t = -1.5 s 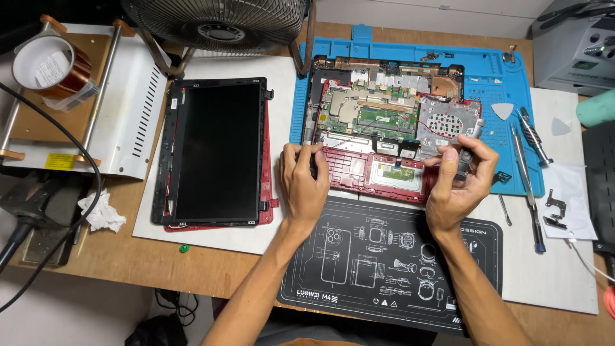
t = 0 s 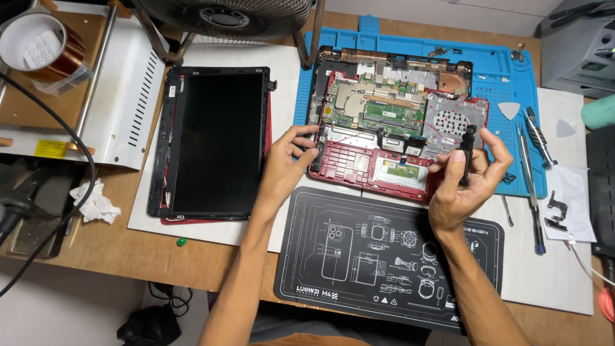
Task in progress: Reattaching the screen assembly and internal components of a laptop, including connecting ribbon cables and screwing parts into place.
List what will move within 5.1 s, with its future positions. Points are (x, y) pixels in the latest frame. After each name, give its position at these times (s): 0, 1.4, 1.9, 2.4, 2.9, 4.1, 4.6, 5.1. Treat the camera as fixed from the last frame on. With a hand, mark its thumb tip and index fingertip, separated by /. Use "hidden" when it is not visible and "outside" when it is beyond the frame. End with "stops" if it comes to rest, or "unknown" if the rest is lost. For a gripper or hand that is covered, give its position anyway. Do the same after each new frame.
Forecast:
black speaker module with wire: (466, 156) (412, 187) (387, 196) (397, 187) (382, 196) (367, 186) stops
metal tweezers: (527, 165) (527, 165) (527, 165) (527, 165) (527, 165) (556, 118) (500, 146) (429, 168)
left hand: (316, 150)/(318, 128) (358, 174)/(337, 140) (359, 187)/(338, 140) stops
right hand: (462, 152)/(481, 134) (400, 184)/(397, 178) (371, 191)/(370, 184) (379, 184)/(391, 186) (387, 177)/(388, 174) (544, 142)/(559, 126) (489, 156)/(487, 142) (448, 143)/(441, 143)

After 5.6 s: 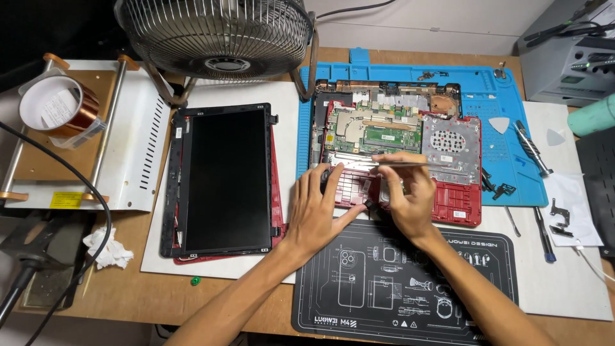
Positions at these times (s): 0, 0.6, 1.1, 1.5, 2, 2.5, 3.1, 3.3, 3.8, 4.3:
metal tweezers: (389, 164) (387, 175) (386, 176) (383, 175) (382, 168) (380, 176) (376, 181) stops
right hand: (384, 165)/(387, 157) (377, 177)/(383, 172) (377, 176)/(381, 171) (379, 175)/(382, 170) (376, 170)/(379, 165) (368, 176)/(368, 170) stops

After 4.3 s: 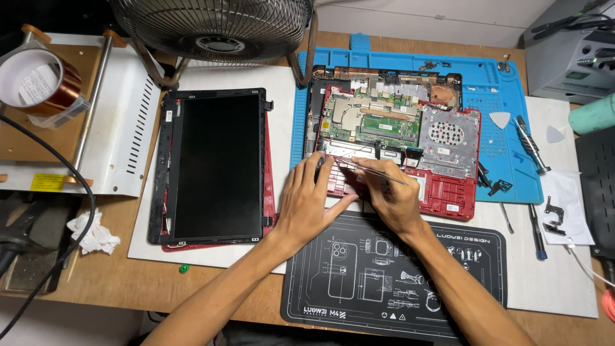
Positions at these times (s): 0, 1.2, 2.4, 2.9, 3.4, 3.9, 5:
metal tweezers: (371, 171) (372, 169) (396, 166) (404, 162) stops
right hand: (359, 167)/(360, 163) (359, 168)/(362, 163) (381, 163)/(383, 160) (384, 159)/(385, 155) (387, 160)/(386, 160) stops

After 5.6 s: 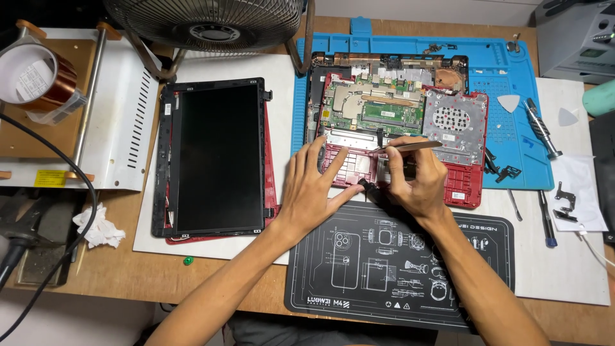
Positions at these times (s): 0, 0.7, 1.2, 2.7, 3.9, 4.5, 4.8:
metal tweezers: (407, 147) (406, 149) (405, 149) (483, 149) (404, 160) stops
left hand: (360, 189)/(345, 152) (361, 189)/(345, 152) (361, 189)/(345, 151) (365, 185)/(350, 152) (379, 180)/(364, 151) stops
right hand: (390, 149)/(393, 147) (391, 149)/(391, 148) (391, 151)/(392, 150) (479, 144)/(466, 146) (409, 171)/(411, 162) stops

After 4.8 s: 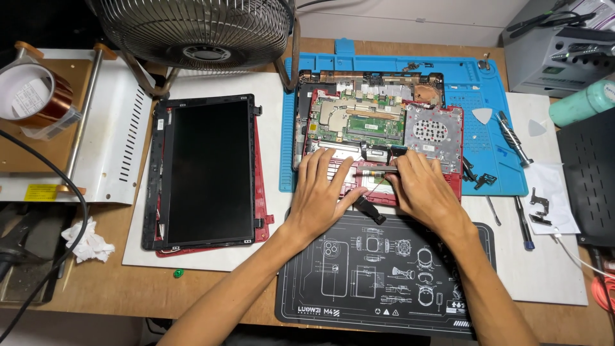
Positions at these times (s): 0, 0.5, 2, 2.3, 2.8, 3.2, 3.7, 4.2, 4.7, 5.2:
metal tweezers: (386, 170) (386, 169) (473, 149) (459, 133) (434, 154) (428, 168) (423, 169) stops
right hand: (392, 179)/(394, 171) (393, 179)/(394, 170) (458, 153)/(452, 150) (470, 149)/(471, 125) (439, 159)/(439, 160) (428, 170)/(432, 169) (422, 173)/(424, 169) stops

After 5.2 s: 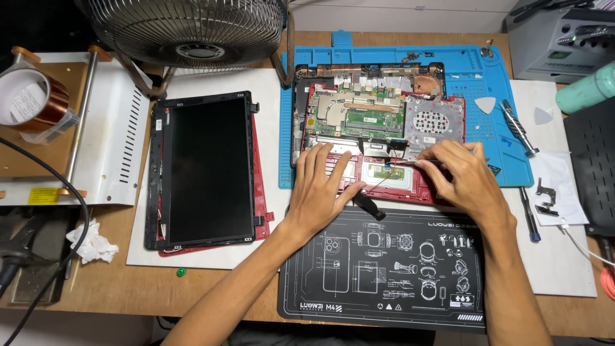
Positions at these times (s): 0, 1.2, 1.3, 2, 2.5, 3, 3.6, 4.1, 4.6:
black speaker module with wire: (369, 206) (369, 206) (369, 206) (369, 206) (369, 206) (362, 203) (361, 201) (362, 201) (376, 194)
metal tweezers: (419, 161) (418, 161) (422, 160) (464, 135) (497, 127) (386, 209) (375, 216) (370, 221) (382, 218)
short ribbon cable with blue tab: (375, 155) (374, 154) (379, 152) (431, 118) stops
right hand: (419, 165)/(424, 166) (419, 164)/(425, 165) (422, 162)/(429, 165) (467, 136)/(469, 140) (475, 127)/(485, 132) (374, 195)/(381, 185) (363, 208)/(369, 191) (361, 208)/(364, 191) (378, 202)/(378, 187)

